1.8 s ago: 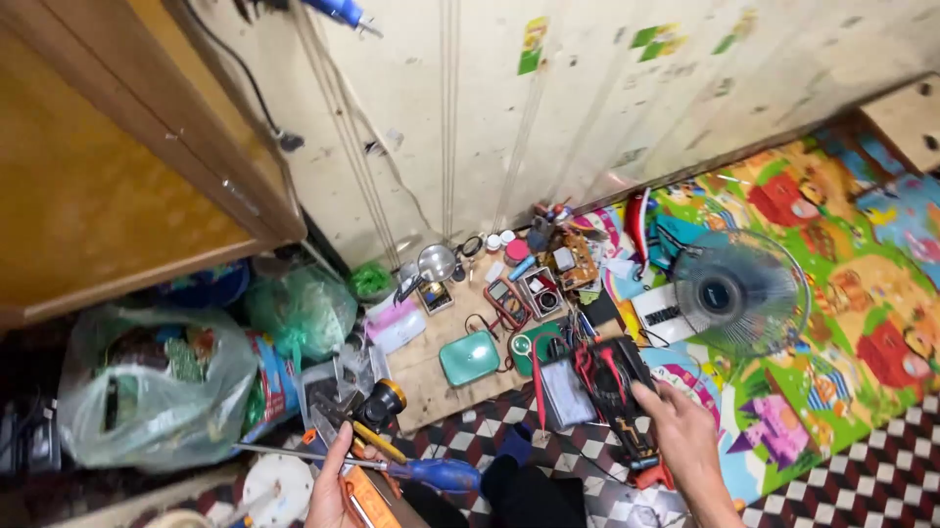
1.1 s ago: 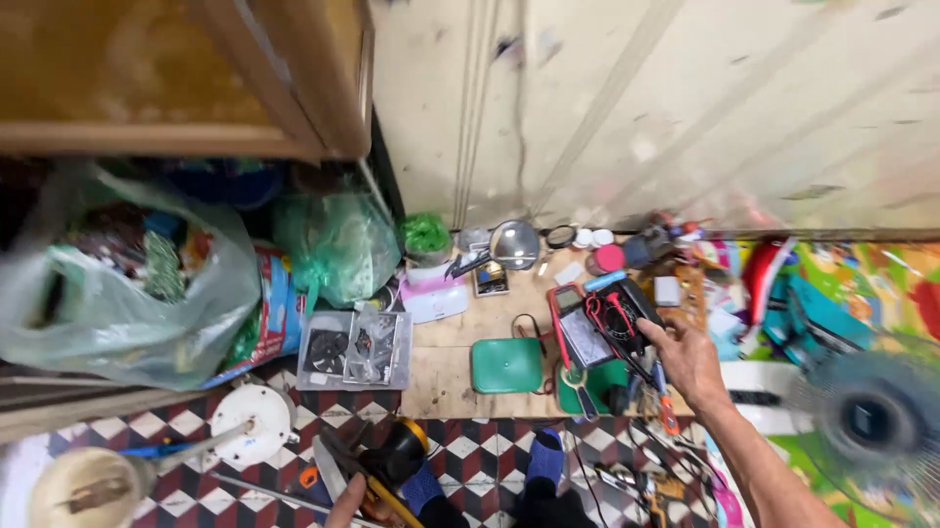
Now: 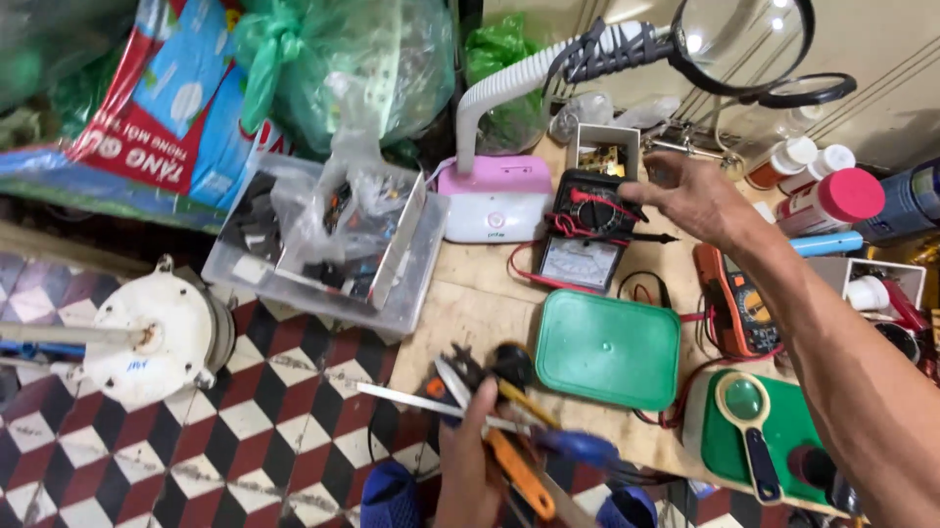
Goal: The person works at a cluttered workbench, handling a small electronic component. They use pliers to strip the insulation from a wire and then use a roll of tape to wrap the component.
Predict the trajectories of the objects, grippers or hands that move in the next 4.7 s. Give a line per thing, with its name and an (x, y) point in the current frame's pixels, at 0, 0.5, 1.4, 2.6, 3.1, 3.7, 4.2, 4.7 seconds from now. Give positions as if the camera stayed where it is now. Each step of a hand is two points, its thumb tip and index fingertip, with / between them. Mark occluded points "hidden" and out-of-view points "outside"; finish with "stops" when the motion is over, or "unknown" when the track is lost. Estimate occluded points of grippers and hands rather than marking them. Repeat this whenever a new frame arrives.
bunch of hand tools (hammer, blue screwdriver, orange cutter): (492, 425) (494, 441) (505, 392) (485, 348) (507, 367) (522, 414) stops
black round headlamp with orange rim: (510, 365) (511, 363) (680, 274) (740, 189) stops
small copper-brown electronic component: hidden hidden hidden hidden hidden (596, 363) (595, 361) (576, 367)
left hand: (492, 385)/(481, 379) (495, 385)/(488, 379) (525, 362)/(521, 370) (513, 321)/(482, 296) (531, 331)/(473, 285) (541, 349)/(553, 312) (599, 369)/(590, 343) (559, 356)/(572, 338)
right hand: (621, 189)/(644, 156) (607, 371)/(602, 354) (722, 287)/(710, 316) (793, 287)/(781, 293) (689, 384)/(679, 348) (657, 357)/(657, 309) (715, 396)/(700, 354) (677, 375)/(658, 354)

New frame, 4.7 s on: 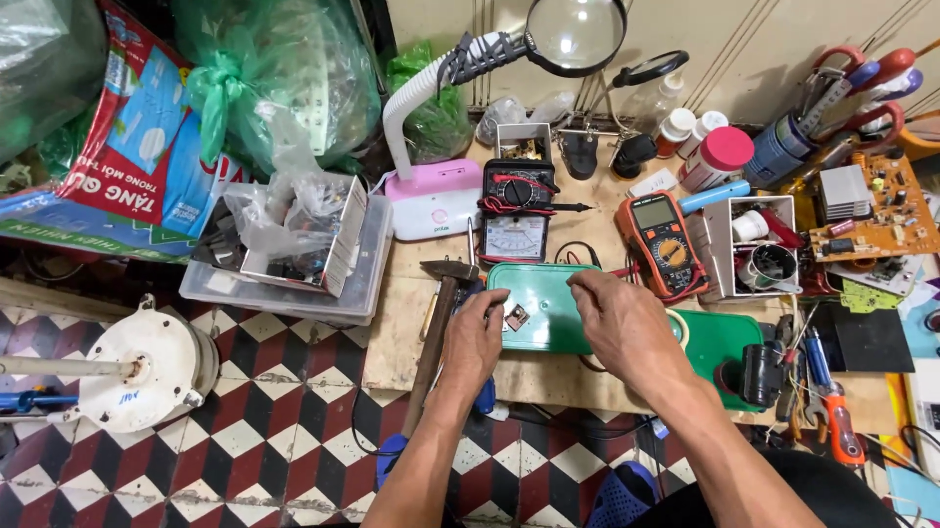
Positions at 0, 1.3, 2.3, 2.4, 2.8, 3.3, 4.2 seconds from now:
small copper-brown electronic component: (515, 317) (544, 313) (529, 315) stops
left hand: (499, 309)/(508, 293) (549, 338)/(527, 276) (531, 338)/(526, 281) (528, 336)/(522, 277) (518, 322)/(515, 294) (516, 325)/(513, 294) (502, 314)/(515, 300)
right hand: (578, 293)/(568, 284) (569, 320)/(564, 315) (557, 323)/(554, 300) (554, 323)/(550, 298) (544, 318)/(530, 301) (542, 320)/(526, 302) (538, 315)/(524, 296)

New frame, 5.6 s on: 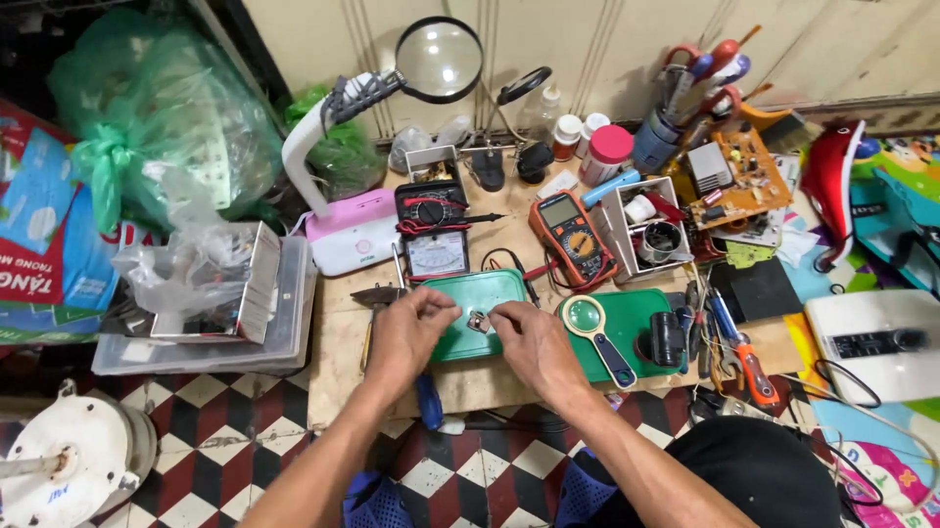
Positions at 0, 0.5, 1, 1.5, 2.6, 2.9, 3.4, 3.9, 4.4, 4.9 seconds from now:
tiny black electronic part: hidden (445, 316) (421, 309) hidden (466, 303) (461, 309) (472, 306) (475, 307) (445, 286) (452, 295)
cream hand magnifier with blue handle: (592, 330) (590, 324) (578, 301) (512, 267) (502, 288) (495, 285) (508, 283) (510, 285) (486, 289) (457, 316)
left hand: (460, 316)/(453, 309) (431, 308)/(443, 293) (408, 307)/(429, 287) (461, 330)/(470, 292) (459, 289)/(475, 286) (456, 292)/(465, 286) (476, 318)/(479, 293) (478, 318)/(483, 294) (451, 303)/(451, 280) (457, 300)/(454, 274)
right hand: (492, 319)/(484, 313) (596, 341)/(611, 323) (581, 315)/(576, 315) (483, 284)/(493, 311) (473, 306)/(470, 320) (472, 297)/(465, 324) (480, 295)/(486, 321) (484, 298)/(487, 318) (492, 297)/(471, 323) (462, 326)/(437, 344)

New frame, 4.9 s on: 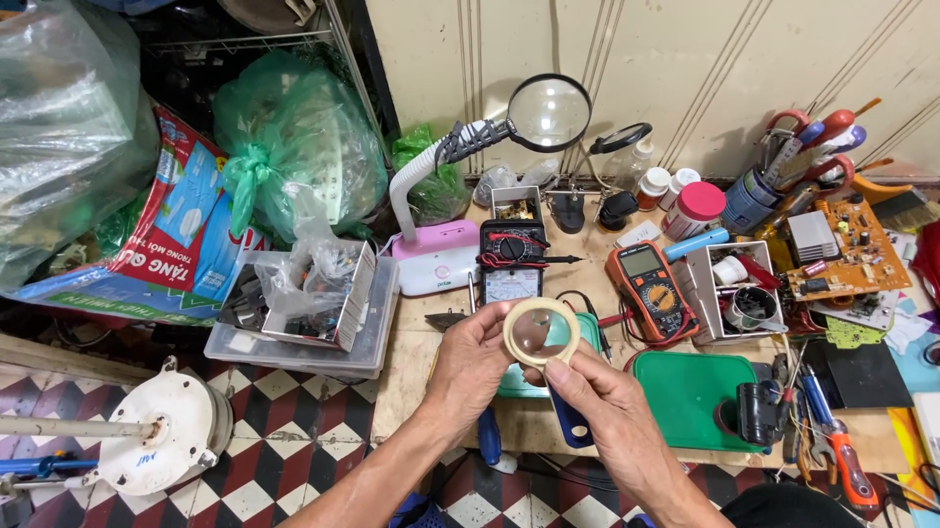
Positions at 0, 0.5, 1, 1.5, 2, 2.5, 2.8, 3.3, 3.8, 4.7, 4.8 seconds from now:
tiny black electronic part: (538, 331) (535, 336) (535, 338) (532, 339) hidden hidden hidden hidden (550, 355) (571, 360) (571, 360)
cream hand magnifier with blue handle: (551, 355) (547, 358) (546, 358) (544, 359) (543, 362) (543, 358) (538, 346) (667, 363) (682, 366) stops
left hand: (542, 338)/(541, 312) (540, 329)/(537, 311) (540, 333)/(535, 309) (536, 334)/(535, 307) (533, 337)/(532, 309) (537, 332)/(534, 313) (510, 332)/(509, 315) (528, 355)/(534, 330) (541, 358)/(553, 342) (563, 365)/(568, 349) (562, 362)/(566, 349)
right hand: (550, 365)/(519, 378) (545, 370)/(515, 374) (545, 372)/(515, 373) (541, 371)/(512, 376) (539, 374)/(515, 377) (542, 369)/(511, 370) (540, 356)/(521, 367) (661, 365)/(656, 385) (599, 370)/(592, 350) (589, 371)/(579, 363) (588, 371)/(577, 362)

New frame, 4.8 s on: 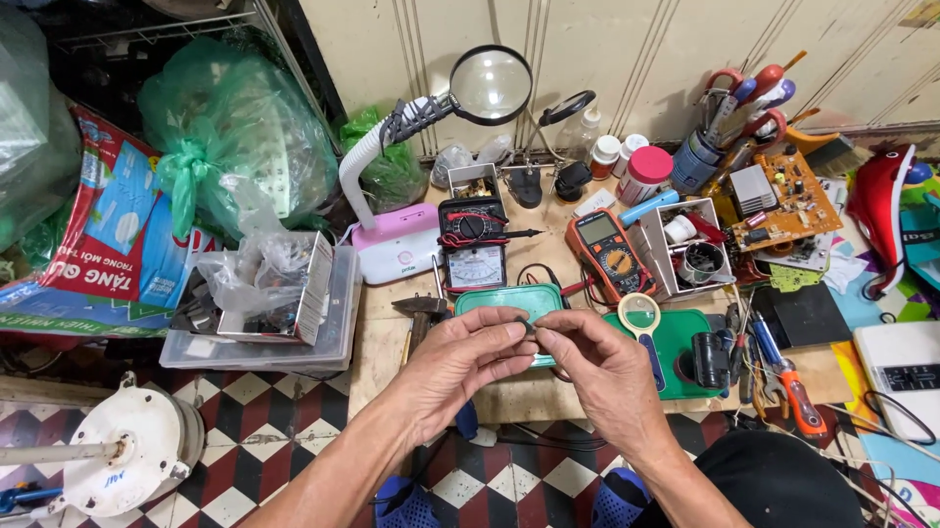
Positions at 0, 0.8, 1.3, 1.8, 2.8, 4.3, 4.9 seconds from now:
tiny black electronic part: (529, 329) (520, 336) (518, 333) (516, 330) (511, 326) (560, 262) (570, 263)
left hand: (519, 331)/(524, 318) (512, 326)/(515, 325) (510, 326)/(513, 325) (506, 323)/(512, 320) (488, 328)/(503, 313) (563, 274)/(569, 259) (568, 267)/(574, 260)
right hand: (546, 337)/(536, 329) (532, 339)/(522, 342) (533, 338)/(521, 338) (529, 338)/(520, 338) (529, 329)/(525, 328) unknown

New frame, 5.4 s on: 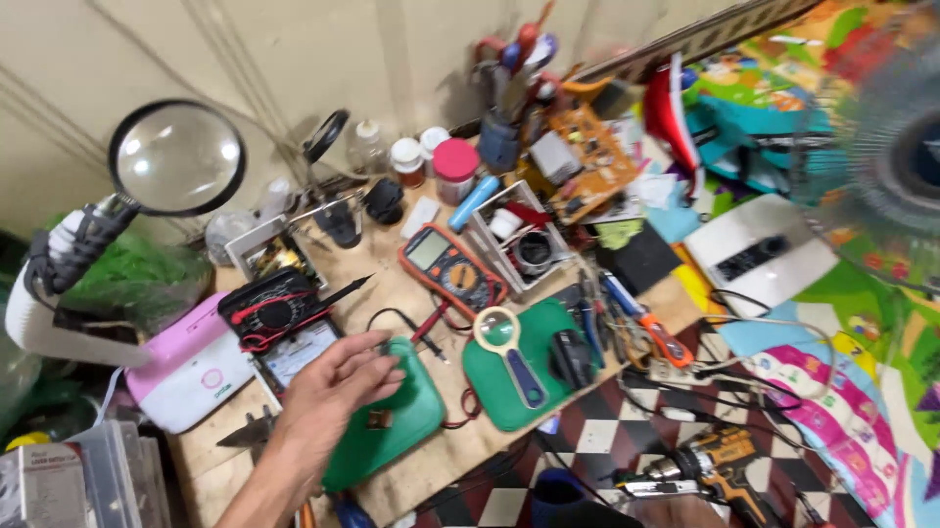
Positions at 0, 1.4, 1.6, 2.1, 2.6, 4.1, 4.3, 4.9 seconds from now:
tiny black electronic part: (385, 348) (422, 505) (428, 503) (428, 510) (421, 507) outside outside (222, 513)
blue-handled pliers: (587, 311) (587, 311) (593, 309) (618, 311) (611, 278) (533, 502) (453, 491) (361, 514)
left hand: (385, 361)/(390, 337) (433, 518)/(417, 491) (440, 516)/(424, 490) (437, 522)/(422, 494) (423, 516)/(415, 493) outside outside outside/(223, 494)
right hand: (643, 464)/(661, 484) (593, 345)/(598, 345) (606, 353)/(592, 321) (634, 333)/(624, 319) (610, 293)/(605, 284) outside/(477, 501) outside/(400, 490) outside/(343, 509)

